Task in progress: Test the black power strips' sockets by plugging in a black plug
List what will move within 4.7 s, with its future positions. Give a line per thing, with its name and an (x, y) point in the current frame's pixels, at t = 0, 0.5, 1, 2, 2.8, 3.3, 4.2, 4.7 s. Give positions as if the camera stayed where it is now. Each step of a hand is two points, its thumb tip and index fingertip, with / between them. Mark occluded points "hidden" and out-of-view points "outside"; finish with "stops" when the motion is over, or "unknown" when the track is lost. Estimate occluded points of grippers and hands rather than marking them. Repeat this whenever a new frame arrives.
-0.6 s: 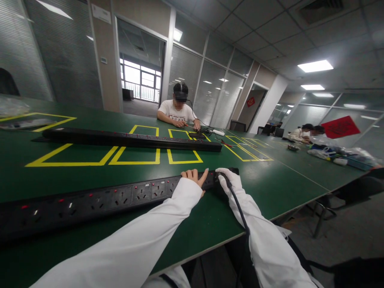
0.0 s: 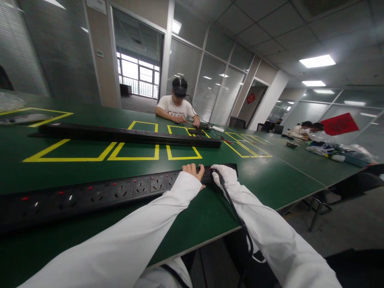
left hand: (204, 184)/(201, 164) (208, 185)/(210, 163) stops

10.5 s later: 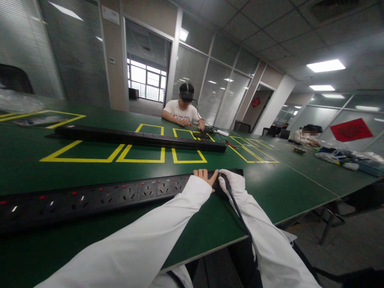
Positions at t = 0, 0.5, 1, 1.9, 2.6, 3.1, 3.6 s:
black plug with cable: (221, 179) (222, 180) (228, 178) (228, 172) hidden hidden (233, 161)
long black power strip: (140, 192) (140, 193) (140, 192) (55, 216) (6, 218) (124, 189) (164, 171)
left hand: (213, 189)/(217, 169) (213, 191)/(217, 170) (213, 190)/(217, 169) (138, 218)/(142, 181) (42, 227)/(53, 188) (181, 197)/(177, 176) (207, 181)/(200, 164)
right hand: (221, 177)/(220, 170) (222, 178)/(220, 170) (229, 173)/(227, 166) (225, 169)/(224, 164) unknown

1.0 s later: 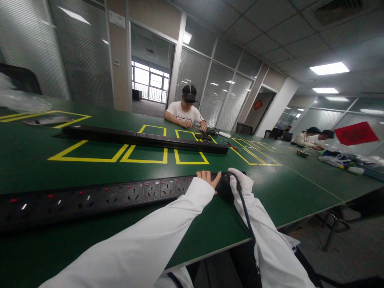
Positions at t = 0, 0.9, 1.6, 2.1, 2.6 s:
black plug with cable: (231, 181) (231, 175) hidden hidden (236, 164)
long black power strip: (143, 193) (62, 214) (17, 215) (128, 190) (167, 172)
left hand: (215, 192)/(220, 172) (141, 219)/(146, 182) (49, 224)/(61, 187) (184, 198)/(180, 177) (210, 184)/(203, 166)

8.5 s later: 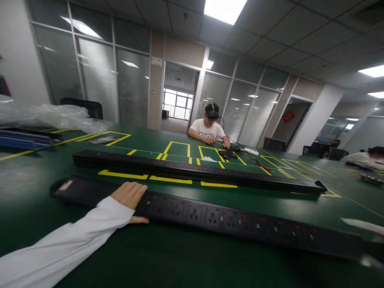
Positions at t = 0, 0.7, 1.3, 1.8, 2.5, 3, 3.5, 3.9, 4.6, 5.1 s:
black plug with cable: hidden (206, 192) (187, 196) (176, 205) (168, 224) (175, 222) (169, 227) (169, 230) (169, 230) (168, 234)
black power strip with pink label: (201, 215) (210, 214) (228, 218) (227, 218) (230, 223) (228, 222) (229, 224) (232, 224) stops
left hand: (147, 220)/(149, 190) (187, 229)/(178, 198) (164, 225)/(157, 201) (165, 226)/(157, 201) (161, 233)/(155, 200) (162, 234)/(154, 206) (161, 234)/(155, 206) (160, 232)/(168, 201) (162, 236)/(165, 208) (162, 238)/(164, 208)

